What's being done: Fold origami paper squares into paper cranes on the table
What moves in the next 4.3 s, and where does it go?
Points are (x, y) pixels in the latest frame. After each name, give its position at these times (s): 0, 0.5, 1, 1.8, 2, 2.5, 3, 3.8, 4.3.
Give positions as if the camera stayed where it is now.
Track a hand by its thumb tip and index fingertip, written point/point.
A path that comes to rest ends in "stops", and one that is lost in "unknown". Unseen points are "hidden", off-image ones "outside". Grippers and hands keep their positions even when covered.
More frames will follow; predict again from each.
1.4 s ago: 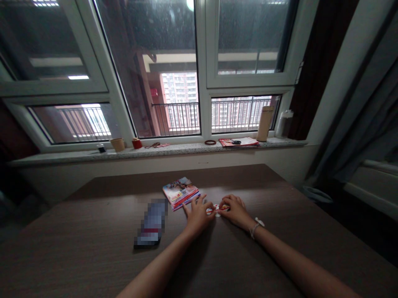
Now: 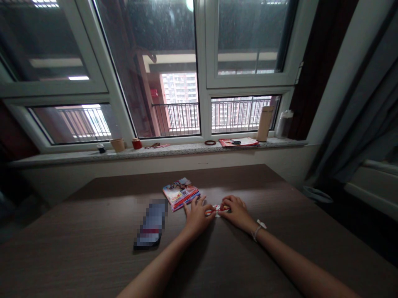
right hand: (219, 212)/(221, 209) (220, 211)/(221, 208) (225, 211)/(221, 209) (223, 212)/(221, 210) (225, 212)/(220, 210) (230, 212)/(222, 208) (222, 207)/(220, 205) (222, 213)/(220, 215) (222, 215)/(219, 216)

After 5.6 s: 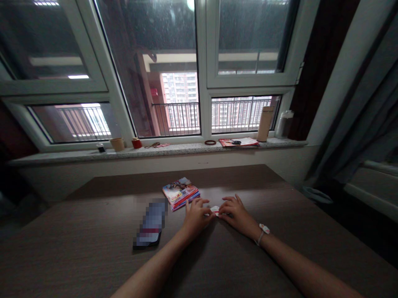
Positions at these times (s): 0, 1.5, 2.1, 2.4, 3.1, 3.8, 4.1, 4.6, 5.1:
right hand: (220, 217)/(219, 217) (220, 209)/(223, 214) (219, 209)/(223, 214) (219, 210)/(223, 213) (224, 213)/(221, 205) (219, 211)/(220, 212) (216, 213)/(219, 211) (221, 214)/(219, 211) (227, 215)/(219, 211)

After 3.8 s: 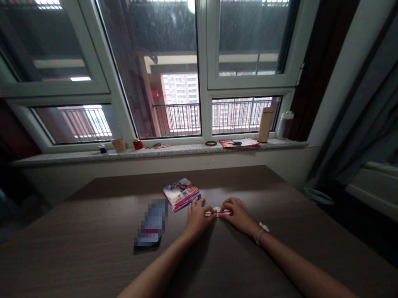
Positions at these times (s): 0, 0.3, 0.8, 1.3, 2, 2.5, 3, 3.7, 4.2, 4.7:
right hand: (220, 212)/(221, 213) (217, 213)/(220, 212) (222, 215)/(220, 212) (228, 216)/(220, 211) (225, 215)/(220, 210) (222, 215)/(225, 213) (223, 214)/(217, 211) (224, 215)/(216, 215) (223, 216)/(216, 216) (220, 219)/(217, 217)

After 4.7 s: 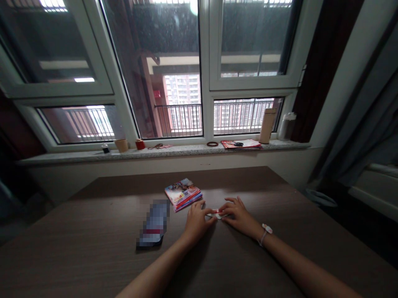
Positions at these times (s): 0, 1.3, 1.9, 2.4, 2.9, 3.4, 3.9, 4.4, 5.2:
right hand: (222, 219)/(218, 217) (221, 212)/(223, 215) stops

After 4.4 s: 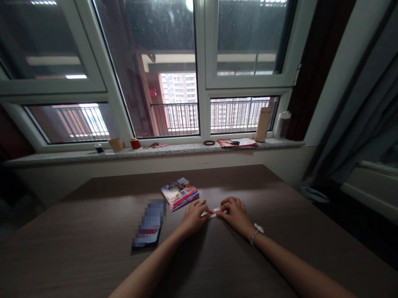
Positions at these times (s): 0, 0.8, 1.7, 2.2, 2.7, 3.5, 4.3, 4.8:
right hand: (218, 210)/(220, 214) (217, 210)/(220, 214) (222, 213)/(221, 207) (224, 211)/(222, 210) (218, 213)/(223, 210) (224, 215)/(222, 210) (220, 213)/(220, 212) (218, 210)/(220, 208)

